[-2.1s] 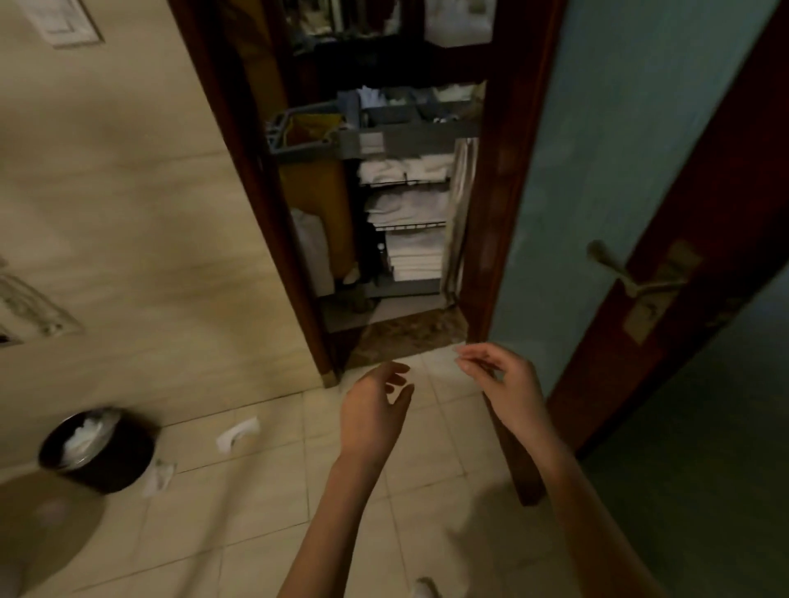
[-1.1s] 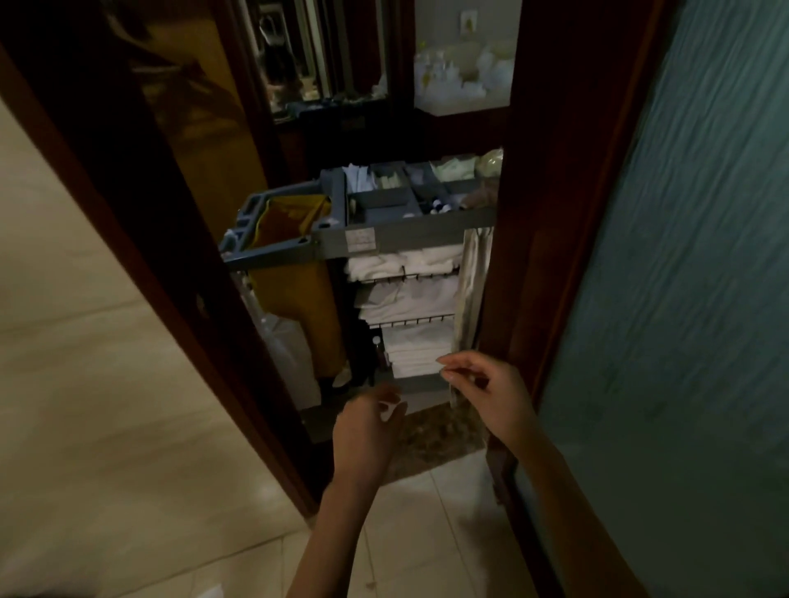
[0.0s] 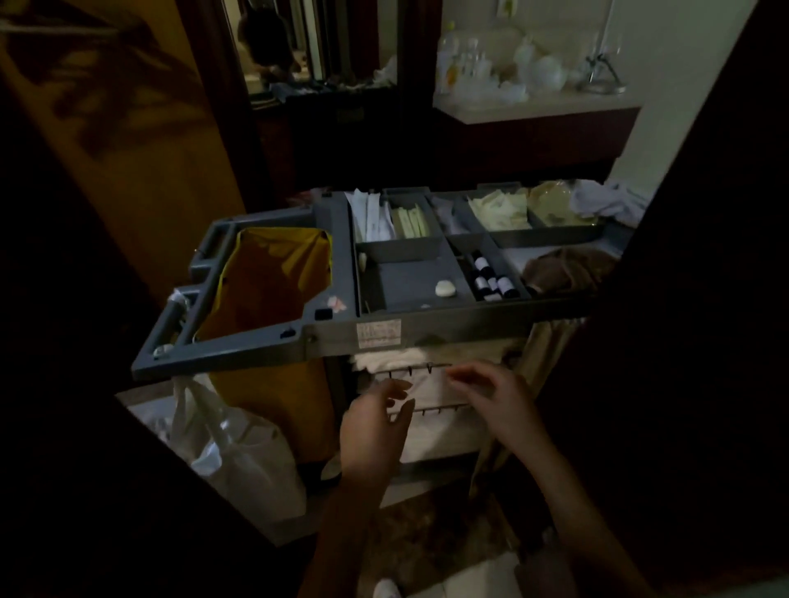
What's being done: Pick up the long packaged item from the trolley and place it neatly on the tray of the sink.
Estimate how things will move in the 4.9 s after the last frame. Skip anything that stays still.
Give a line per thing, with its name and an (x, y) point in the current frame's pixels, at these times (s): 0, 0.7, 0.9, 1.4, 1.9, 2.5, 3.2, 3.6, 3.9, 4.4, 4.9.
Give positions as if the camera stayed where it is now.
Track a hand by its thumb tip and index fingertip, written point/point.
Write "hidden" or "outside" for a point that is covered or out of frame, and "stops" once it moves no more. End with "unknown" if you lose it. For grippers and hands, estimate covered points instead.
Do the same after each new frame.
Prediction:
translucent razor kit packet: (448, 217) (448, 217) (448, 217) (448, 217) (448, 217) (452, 227) (456, 170) (424, 212) (420, 223) stops
left hand: (413, 401)/(412, 384) (404, 321)/(409, 312) (397, 293)/(401, 280) (424, 246)/(428, 238) (451, 218)/(464, 212) (453, 232)/(466, 227) (449, 177)/(450, 183) (427, 219)/(427, 223) (420, 230)/(422, 227) stops
right hand: (449, 384)/(445, 372) (434, 318)/(430, 311) (431, 290)/(427, 285) (455, 238)/(452, 234) (472, 231)/(468, 226) (475, 228)/(471, 224) (485, 210)/(483, 204) (440, 221)/(441, 211) (435, 226)/(435, 219) (443, 233)/(433, 213) (445, 224)/(436, 214)

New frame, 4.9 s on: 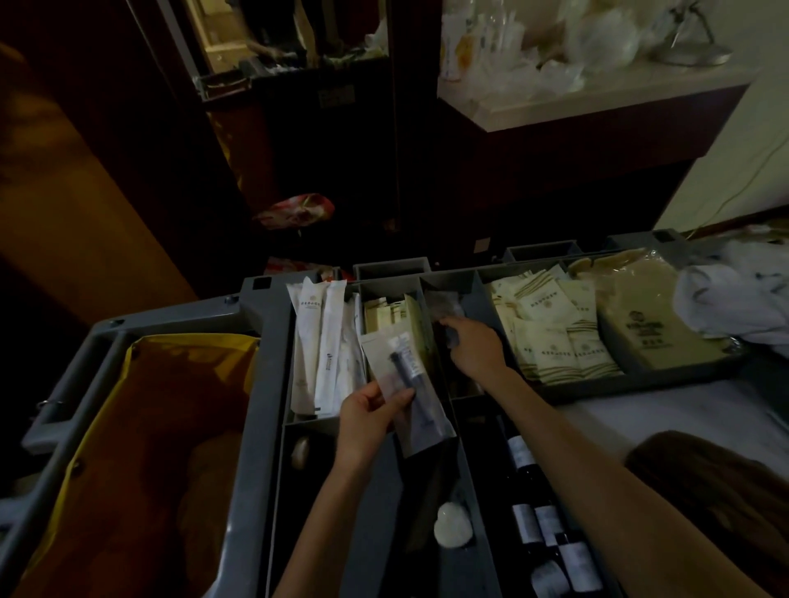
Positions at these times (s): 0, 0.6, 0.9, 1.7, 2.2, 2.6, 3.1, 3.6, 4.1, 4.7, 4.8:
translucent razor kit packet: (407, 387) (403, 386) (409, 380) (409, 395) (368, 549) outside hidden hidden hidden hidden hidden
translucent razor kit packet: (452, 333) (478, 345) (451, 360) (463, 427) outside hidden hidden hidden hidden hidden hidden
left hand: (407, 395)/(411, 389) (404, 392)/(408, 388) (399, 370)/(415, 364) (414, 439)/(413, 403) (374, 590)/(380, 560) outside unknown
right hand: (455, 340)/(440, 316) (478, 344)/(471, 333) (473, 359)/(463, 342) (454, 436)/(456, 411) (479, 590)/(489, 545) outside unknown

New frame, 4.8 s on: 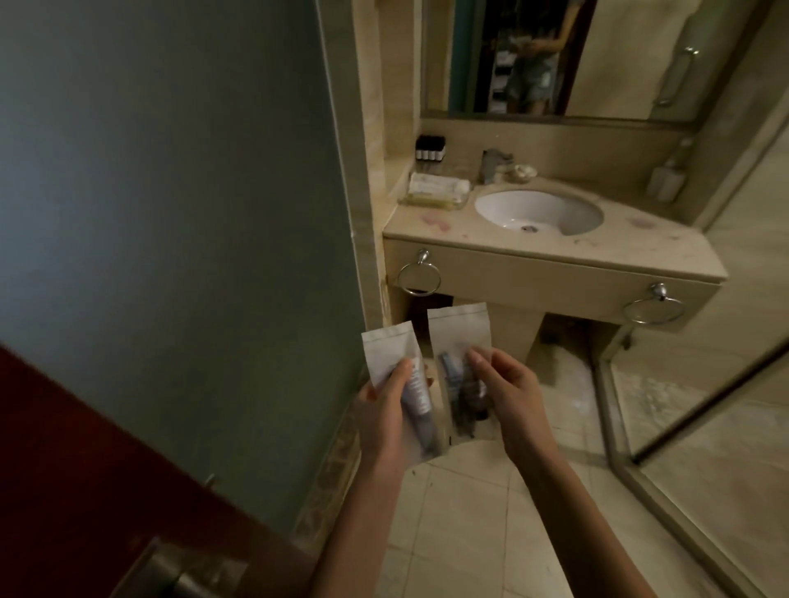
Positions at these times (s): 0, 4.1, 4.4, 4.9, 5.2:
translucent razor kit packet: (404, 392) hidden hidden hidden (427, 180)
translucent razor kit packet: (465, 370) (426, 200) (426, 198) stops
right hand: (471, 352)/(458, 353) (431, 187)/(437, 191) unknown

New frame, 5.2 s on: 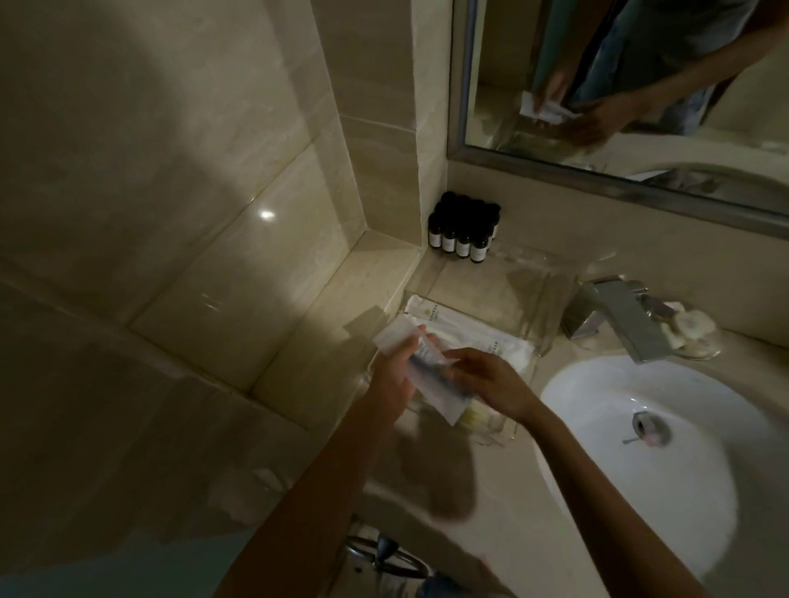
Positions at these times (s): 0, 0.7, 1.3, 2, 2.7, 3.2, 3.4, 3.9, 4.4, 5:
translucent razor kit packet: (424, 370) (463, 368) (473, 378) (472, 384) (467, 385) (467, 385) (467, 385) (467, 385) hidden hidden
left hand: (422, 337)/(423, 336) (438, 362)/(430, 353) (435, 379)/(436, 366) (459, 393)/(450, 366) (433, 400)/(433, 377) (405, 460)/(412, 445) (371, 502)/(377, 481) (250, 583)/(256, 564) outside unknown
right hand: (447, 369)/(441, 358) (484, 374)/(481, 366) (486, 381)/(488, 372) (488, 395)/(485, 384) (491, 388)/(484, 372) (505, 441)/(498, 428) (483, 476)/(474, 466) (339, 533)/(327, 536) outside unknown

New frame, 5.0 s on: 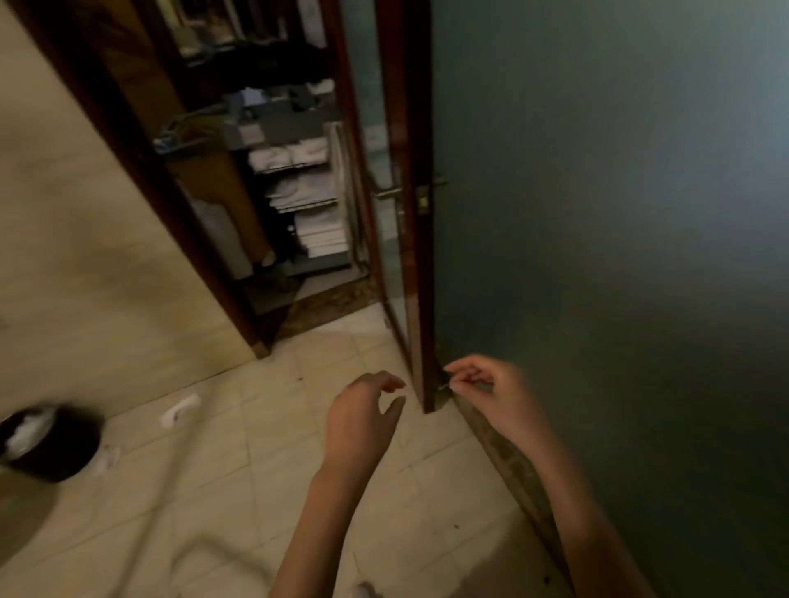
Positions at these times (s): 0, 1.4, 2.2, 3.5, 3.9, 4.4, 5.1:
left hand: (404, 393)/(406, 380) (201, 262)/(204, 253) (239, 191)/(244, 188) (254, 135)/(255, 130) (277, 98)/(279, 97) (289, 97)/(291, 97) (298, 92)/(301, 89)
right hand: (451, 389)/(444, 375) (236, 248)/(227, 241) (273, 192)/(268, 186) (271, 122)/(270, 120) (294, 94)/(292, 91) (305, 91)/(306, 91) (318, 89)/(321, 87)

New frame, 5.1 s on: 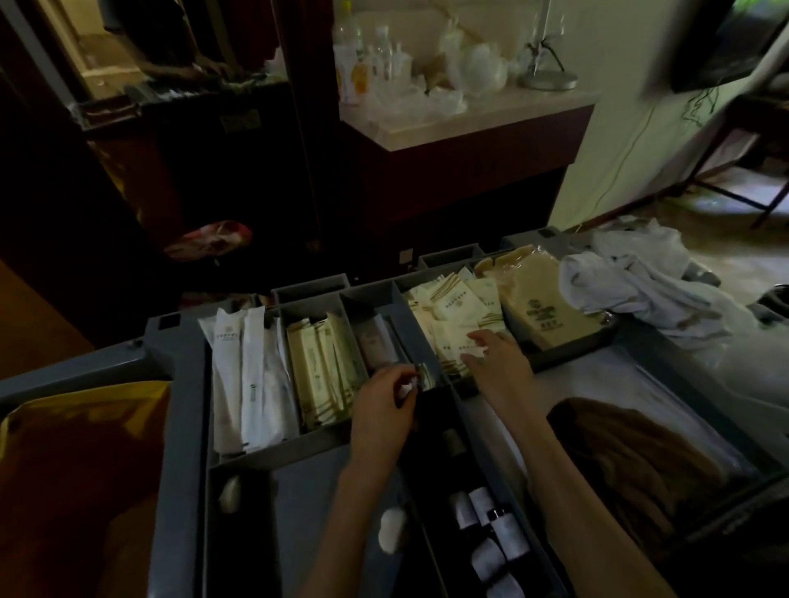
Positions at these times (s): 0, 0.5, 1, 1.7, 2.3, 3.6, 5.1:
cream striped sachet: (461, 342) (461, 346) (418, 352) (399, 368) (393, 366) outside hidden
cream striped sachet: hidden hidden hidden (461, 329) (462, 331) outside hidden
left hand: (413, 385)/(420, 370) (406, 378)/(401, 363) (421, 355)/(417, 346) (397, 365)/(397, 368) (391, 368)/(391, 365) outside unknown
right hand: (465, 352)/(468, 335) (461, 351)/(476, 345) (426, 358)/(433, 363) (454, 339)/(480, 328) (463, 328)/(466, 327) outside unknown

